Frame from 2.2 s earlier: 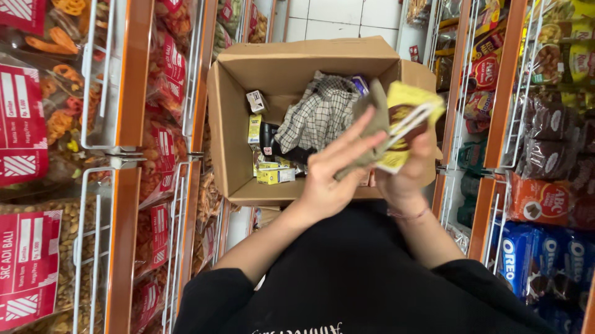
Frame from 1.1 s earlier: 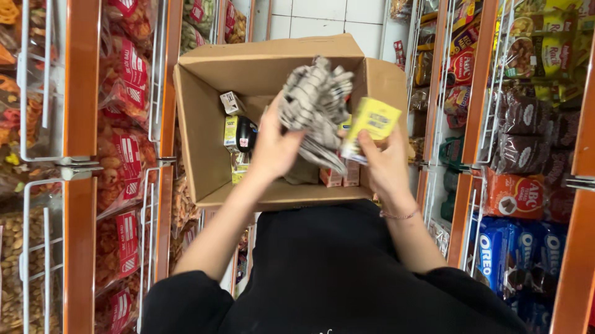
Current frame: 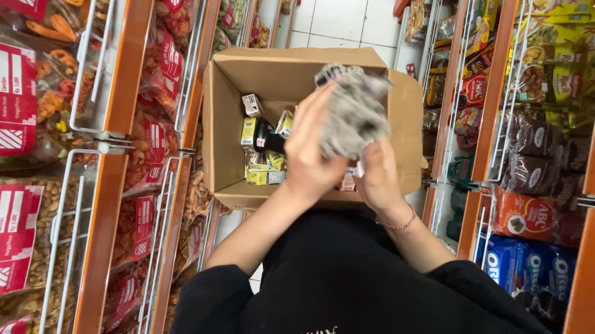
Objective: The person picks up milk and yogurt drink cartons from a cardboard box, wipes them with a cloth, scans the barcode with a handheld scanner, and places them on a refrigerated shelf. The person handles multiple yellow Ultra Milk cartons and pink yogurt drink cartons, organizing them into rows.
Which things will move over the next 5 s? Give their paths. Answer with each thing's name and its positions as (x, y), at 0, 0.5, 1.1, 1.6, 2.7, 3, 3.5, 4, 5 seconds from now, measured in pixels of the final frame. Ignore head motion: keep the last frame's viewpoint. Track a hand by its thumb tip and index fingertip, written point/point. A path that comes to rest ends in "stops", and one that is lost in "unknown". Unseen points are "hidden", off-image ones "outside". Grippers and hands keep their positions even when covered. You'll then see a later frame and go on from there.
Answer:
yellow Ultra Milk carton: hidden (341, 146) (353, 144) (383, 113) (398, 105) (368, 115) (357, 115) (349, 107) (345, 95)
checkered cloth: (353, 111) (337, 88) (315, 97) (339, 109) (318, 120) stops
black handheld barcode scanner: (267, 138) (267, 138) (267, 138) (267, 138) (281, 144) (284, 146) (266, 130) (259, 116) (266, 142)
left hand: (343, 133)/(336, 95) (326, 118)/(333, 98) (339, 112)/(331, 103) (365, 133)/(341, 124) (300, 121)/(293, 118) (282, 130)/(264, 137) (285, 132)/(265, 141) (268, 148)/(251, 127) (281, 177)/(256, 148)
right hand: (375, 147)/(358, 113) (358, 139)/(335, 127) (365, 148)/(332, 137) (387, 138)/(357, 125) (373, 116)/(434, 90) (346, 126)/(388, 90) (339, 128)/(370, 92) (338, 115)/(352, 90) (338, 102)/(355, 75)

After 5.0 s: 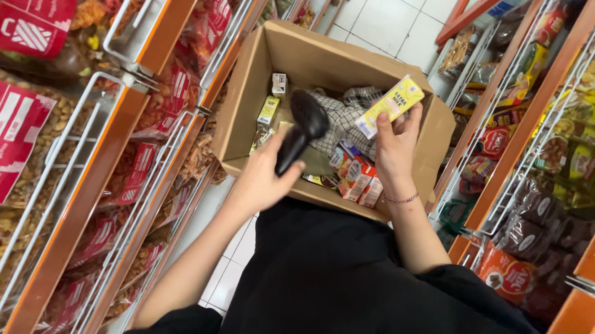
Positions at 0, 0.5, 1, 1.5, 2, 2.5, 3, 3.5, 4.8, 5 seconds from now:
yellow Ultra Milk carton: (390, 107) (331, 110) (161, 200) outside outside outside outside outside hidden hidden
left hand: (299, 167)/(283, 130) (284, 138)/(274, 118) (149, 259)/(85, 223) outside unknown
right hand: (381, 111)/(405, 90) (334, 135)/(338, 86) (196, 225)/(183, 162) outside outside outside outside outside unknown

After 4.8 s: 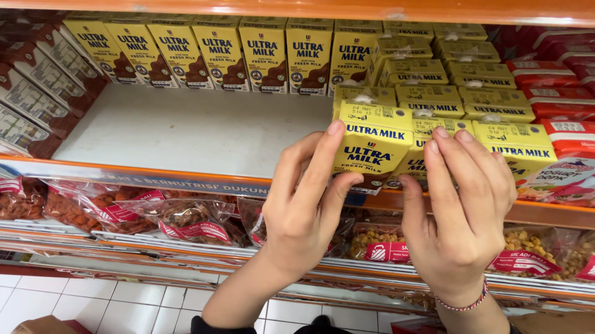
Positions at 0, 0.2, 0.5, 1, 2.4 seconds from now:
left hand: (357, 169)/(336, 124) (357, 168)/(337, 126) (355, 166)/(335, 125) (351, 172)/(334, 131) outside
right hand: (409, 171)/(429, 143) (409, 170)/(430, 144) (407, 169)/(429, 141) (408, 170)/(428, 141) outside

